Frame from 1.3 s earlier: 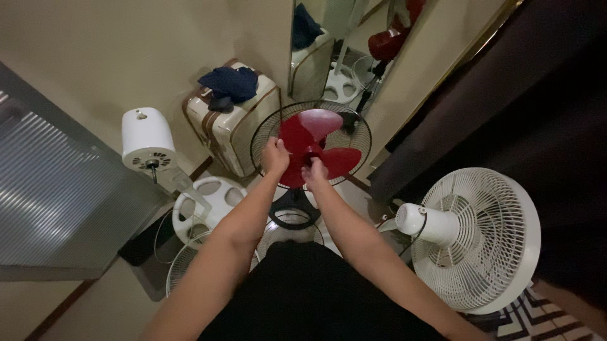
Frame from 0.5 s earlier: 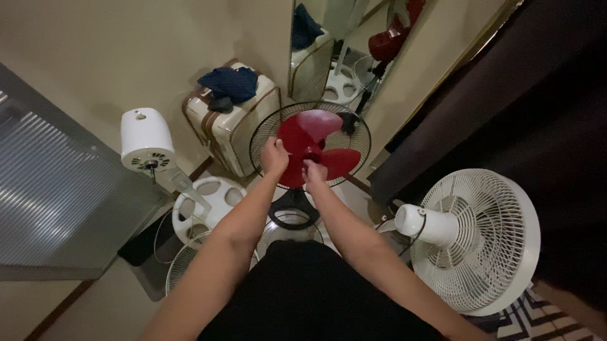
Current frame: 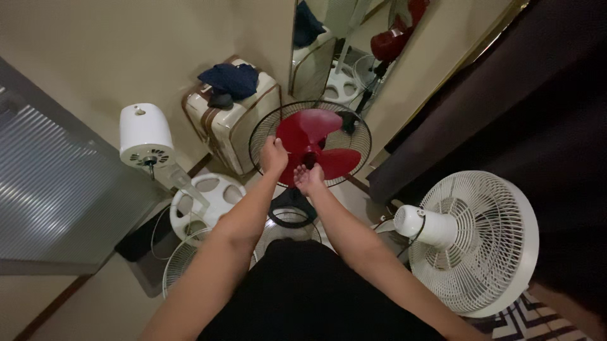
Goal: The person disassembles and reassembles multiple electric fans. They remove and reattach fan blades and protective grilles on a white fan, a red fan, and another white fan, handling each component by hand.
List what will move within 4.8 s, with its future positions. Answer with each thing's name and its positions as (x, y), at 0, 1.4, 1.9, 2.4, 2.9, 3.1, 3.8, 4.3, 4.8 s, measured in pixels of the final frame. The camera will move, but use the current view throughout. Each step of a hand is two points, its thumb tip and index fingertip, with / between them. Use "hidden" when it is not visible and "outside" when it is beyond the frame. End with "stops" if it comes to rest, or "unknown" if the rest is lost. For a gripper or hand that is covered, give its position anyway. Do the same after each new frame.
red three-blade fan propeller: (310, 148) (312, 151) (308, 157) (310, 158) (310, 160) (312, 158) (312, 160) (309, 153) (308, 153)
left hand: (278, 139)/(277, 141) (303, 165)/(300, 157) (305, 170)/(301, 168) (306, 169)/(300, 167) (307, 170)/(302, 167) (309, 169)/(303, 166) (313, 162)/(296, 173) (310, 155)/(298, 164) (310, 156)/(299, 166)
right hand: (316, 162)/(303, 166) (312, 164)/(322, 150) (310, 174)/(319, 162) (311, 174)/(322, 161) (311, 177)/(321, 163) (312, 179)/(322, 162) (313, 180)/(322, 162) (313, 171)/(321, 154) (313, 171)/(321, 153)

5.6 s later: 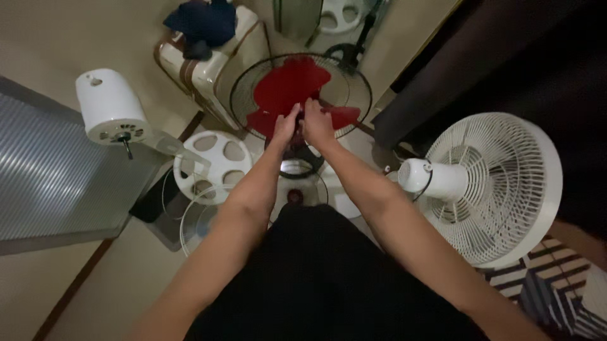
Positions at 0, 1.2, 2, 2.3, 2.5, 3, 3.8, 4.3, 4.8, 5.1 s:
left hand: (297, 104)/(290, 117) (295, 111)/(291, 121) (288, 130)/(281, 120) (279, 131)/(274, 127) (285, 122)/(270, 113) (296, 124)/(285, 117) (291, 122)/(285, 114) (292, 120)/(285, 117) (291, 119)/(284, 104) (290, 117)/(284, 106)
right hand: (301, 123)/(309, 99) (303, 127)/(306, 106) (296, 131)/(306, 109) (303, 123)/(313, 112) (302, 120)/(310, 99) (298, 123)/(309, 105) (299, 126)/(307, 107) (300, 121)/(310, 111) (299, 121)/(305, 105) (300, 119)/(307, 105)

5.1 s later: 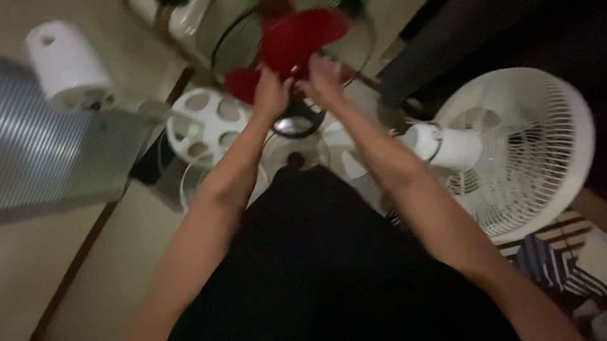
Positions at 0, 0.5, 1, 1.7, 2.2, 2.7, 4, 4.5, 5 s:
red three-blade fan propeller: (292, 59) (294, 61) (298, 45) (298, 53) (299, 64) (302, 66) (299, 59) (293, 63) (289, 61)
left hand: (288, 79)/(281, 66) (263, 79)/(257, 63) outside outside outside outside outside (246, 41)/(246, 42) (286, 93)/(278, 62)
right hand: (298, 81)/(306, 63) (293, 88)/(309, 62) (285, 79)/(312, 48) (281, 86)/(310, 65) (287, 84)/(301, 78) (290, 83)/(302, 73) (287, 83)/(305, 72) (289, 91)/(306, 71) (293, 88)/(305, 69)

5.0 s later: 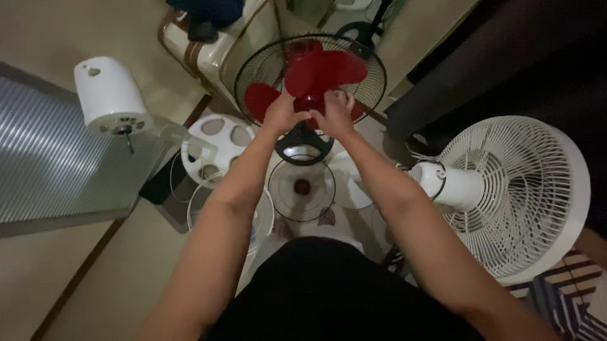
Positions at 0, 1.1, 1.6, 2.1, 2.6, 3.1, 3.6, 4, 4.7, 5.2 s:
red three-blade fan propeller: (311, 89) (314, 77) (312, 78) (319, 92) (320, 93) (315, 90) (314, 84) (314, 82) (314, 89) (290, 119)
left hand: (308, 118)/(301, 89) (314, 108)/(304, 86) (312, 108)/(304, 91) (308, 111)/(311, 86) (311, 118)/(302, 99) (305, 114)/(299, 107) (306, 110)/(305, 101) (307, 109)/(303, 100) (304, 116)/(298, 102) (262, 154)/(295, 153)
right hand: (313, 114)/(325, 97) (313, 110)/(321, 101) (313, 110)/(324, 99) (312, 117)/(332, 107) (311, 119)/(329, 110) (312, 118)/(329, 111) (312, 117)/(328, 105) (312, 114)/(326, 108) (313, 120)/(328, 105) (290, 180)/(295, 162)

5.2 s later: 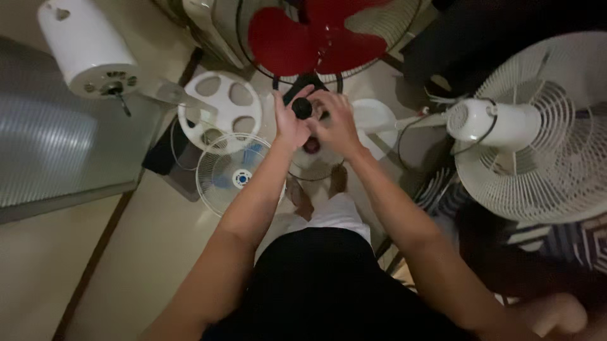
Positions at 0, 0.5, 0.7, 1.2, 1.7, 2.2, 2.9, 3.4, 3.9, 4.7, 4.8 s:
small black blade cap: (302, 108) (329, 153) (331, 161) (323, 172) (320, 171) (331, 164) stops
white stand fan with grille: (541, 128) (541, 128) (541, 128) (541, 128) (541, 128) (541, 128) (541, 128) (499, 108) (506, 99) (463, 81) (461, 79)
left hand: (272, 91)/(311, 86) (283, 153)/(300, 156) (284, 167)/(298, 170) (294, 174)/(303, 177) (296, 177)/(305, 181) (319, 168)/(328, 171) (427, 136)/(431, 136) (418, 98)/(410, 94) (458, 45)/(451, 55) (486, 19)/(459, 14) (483, 15)/(455, 15)
right hand: (310, 122)/(314, 99) (332, 152)/(333, 153) (334, 163)/(334, 168) (325, 178)/(329, 178) (323, 176)/(324, 175) (337, 180)/(336, 179) (488, 108)/(493, 86) (562, 49)/(570, 39) unknown

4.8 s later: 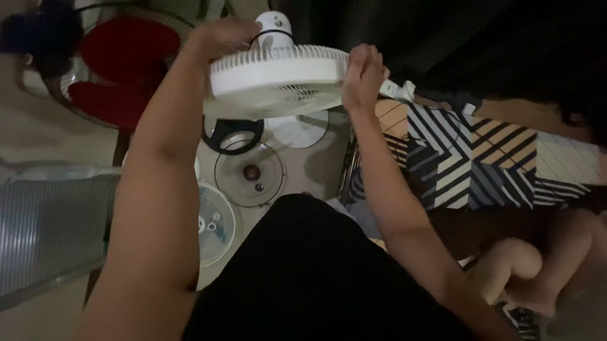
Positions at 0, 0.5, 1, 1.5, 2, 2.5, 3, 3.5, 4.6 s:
white stand fan with grille: (279, 76) (280, 64) (282, 59) (281, 64) (283, 60) (280, 59) (279, 50) (279, 46) (284, 50)
left hand: (259, 26)/(255, 33) (195, 93)/(192, 83) (209, 93)/(193, 87) (245, 66)/(220, 41) (252, 67)/(225, 36) (249, 65)/(224, 35) (236, 31)/(230, 19) (247, 21)/(244, 12) (250, 17)/(251, 15)
right hand: (356, 50)/(352, 60) (334, 53)/(356, 37) (326, 45)/(346, 26) (262, 63)/(260, 25) (261, 59)/(256, 27) (257, 64)/(254, 27) (257, 58)/(252, 25) (263, 57)/(257, 22) (263, 59)/(260, 25)

